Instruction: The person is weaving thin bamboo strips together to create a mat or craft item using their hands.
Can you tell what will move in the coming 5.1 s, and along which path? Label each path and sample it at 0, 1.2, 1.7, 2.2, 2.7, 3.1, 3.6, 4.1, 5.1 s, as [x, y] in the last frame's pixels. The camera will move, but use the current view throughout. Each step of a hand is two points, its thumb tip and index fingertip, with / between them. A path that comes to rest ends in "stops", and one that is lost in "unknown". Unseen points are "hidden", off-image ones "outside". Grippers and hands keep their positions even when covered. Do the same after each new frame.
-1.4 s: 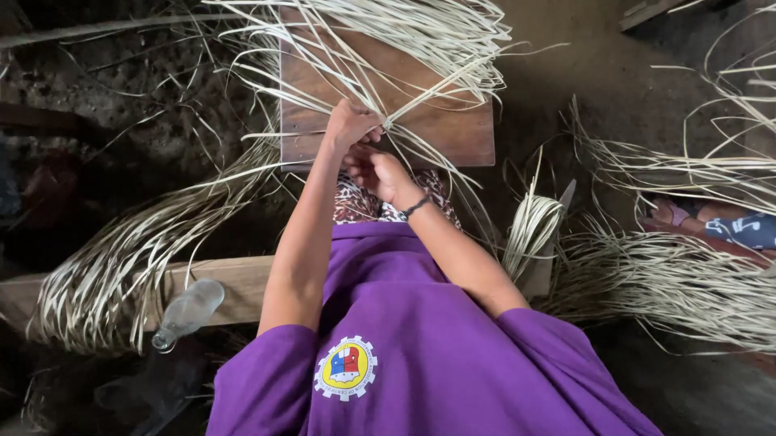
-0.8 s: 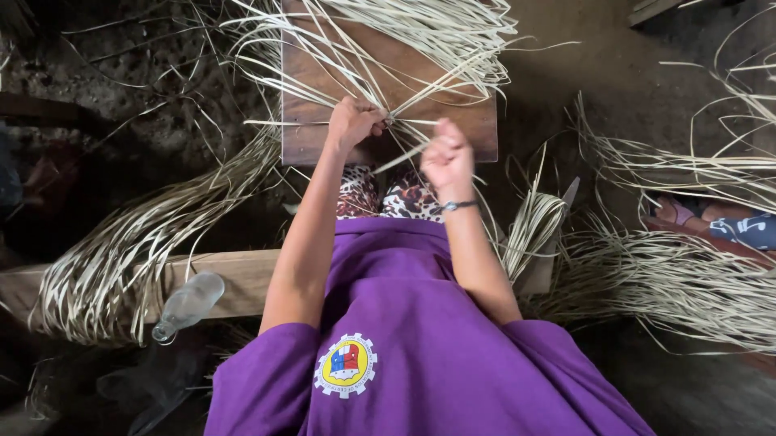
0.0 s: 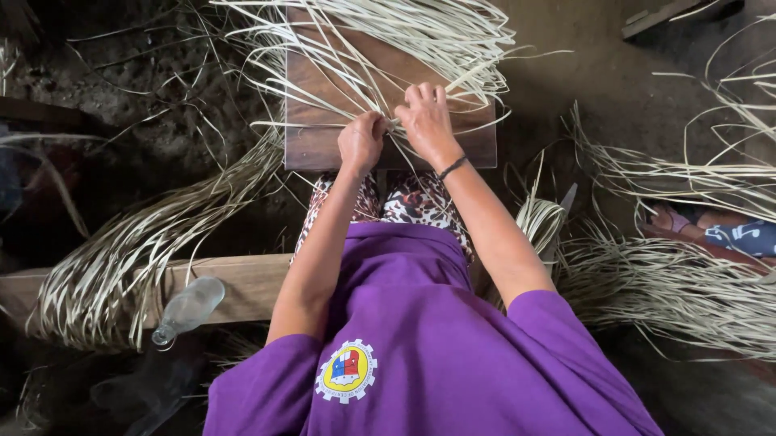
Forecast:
right hand: [404, 119]/[404, 118] [398, 118]/[397, 126] [400, 126]/[398, 122] [403, 127]/[401, 134] [402, 148]/[398, 149] [403, 147]/[395, 138] [398, 149]/[395, 143] [397, 112]/[399, 118] [393, 123]/[392, 122]

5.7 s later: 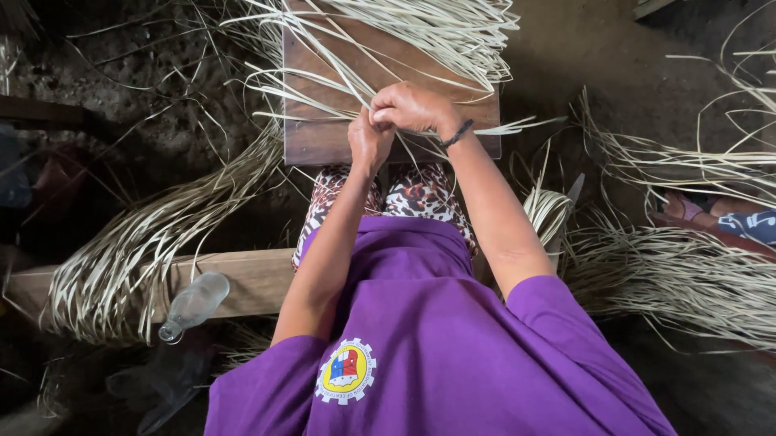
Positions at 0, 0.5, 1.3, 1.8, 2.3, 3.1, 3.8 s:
left hand: [390, 123]/[378, 113] [386, 118]/[384, 115] [387, 145]/[383, 137] [384, 117]/[382, 119] [383, 121]/[382, 120] stops
right hand: [381, 119]/[377, 125] [389, 101]/[382, 98] [392, 120]/[393, 115] stops

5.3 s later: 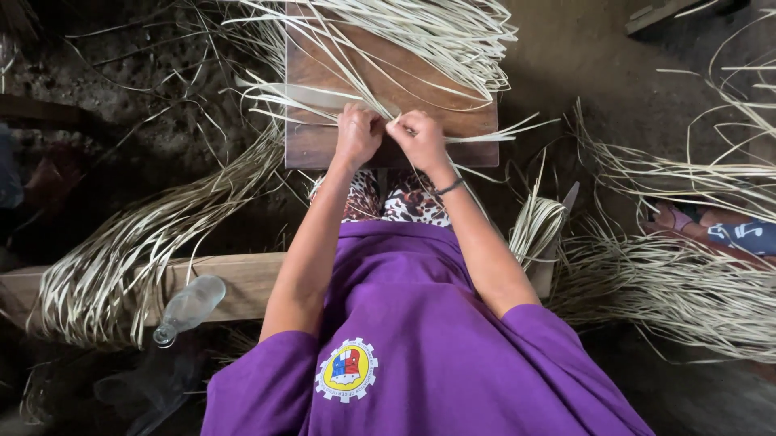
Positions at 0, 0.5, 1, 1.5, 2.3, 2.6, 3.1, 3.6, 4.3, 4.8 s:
right hand: [390, 128]/[393, 133] [397, 136]/[402, 140] [400, 138]/[403, 138] [403, 144]/[406, 142] [400, 137]/[405, 136] [405, 140]/[401, 138] [401, 137]/[408, 137] stops

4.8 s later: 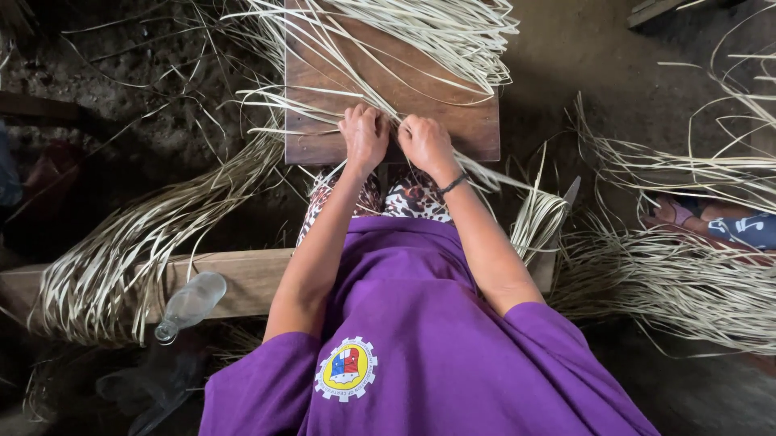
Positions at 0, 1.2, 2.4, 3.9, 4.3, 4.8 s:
right hand: [401, 130]/[408, 134] [387, 116]/[385, 104] [403, 125]/[405, 129] [392, 109]/[396, 106] [391, 124]/[396, 115] [400, 135]/[406, 130]

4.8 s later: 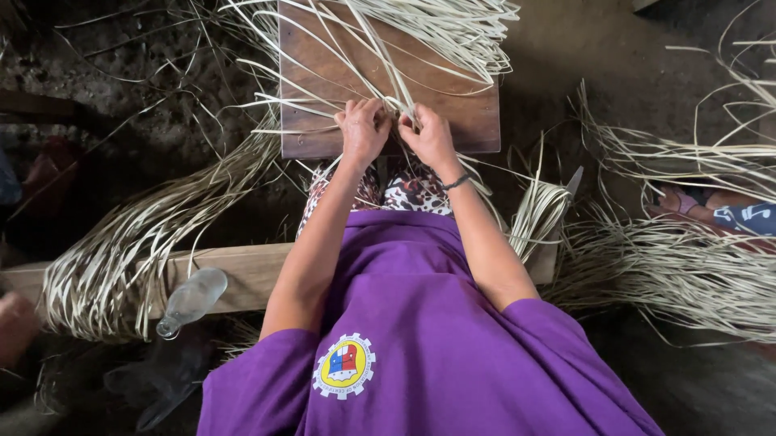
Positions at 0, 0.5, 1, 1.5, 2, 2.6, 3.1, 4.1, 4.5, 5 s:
left hand: [389, 120]/[384, 116] [384, 119]/[382, 120] [385, 114]/[381, 118] [388, 114]/[389, 115] [387, 115]/[382, 116] [388, 115]/[381, 117] [388, 113]/[382, 115] [313, 3]/[299, 16] [376, 120]/[375, 143] [348, 39]/[338, 45]
right hand: [397, 129]/[402, 123] [403, 132]/[413, 128] [402, 122]/[407, 133] [394, 108]/[393, 107] [401, 115]/[408, 113] [398, 122]/[409, 116] [399, 133]/[401, 101] [405, 132]/[407, 127] [408, 129]/[406, 120] [398, 129]/[401, 129]

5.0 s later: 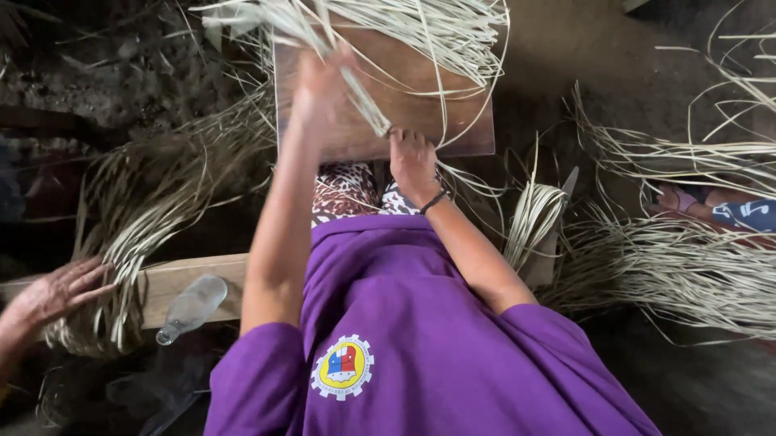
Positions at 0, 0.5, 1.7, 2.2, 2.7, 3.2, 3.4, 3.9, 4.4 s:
left hand: [342, 48]/[333, 55] [336, 114]/[338, 109] [382, 123]/[379, 129] [360, 113]/[359, 119] outside [373, 111]/[358, 68] [380, 134]/[391, 132] [380, 140]/[396, 114] [396, 150]/[398, 128]
right hand: [394, 136]/[397, 136] [396, 133]/[399, 132] [527, 287]/[537, 273] [389, 151]/[383, 129] [408, 169]/[401, 153] [429, 195]/[420, 181] [420, 182]/[422, 174] [381, 158]/[387, 134] [496, 70]/[493, 61]

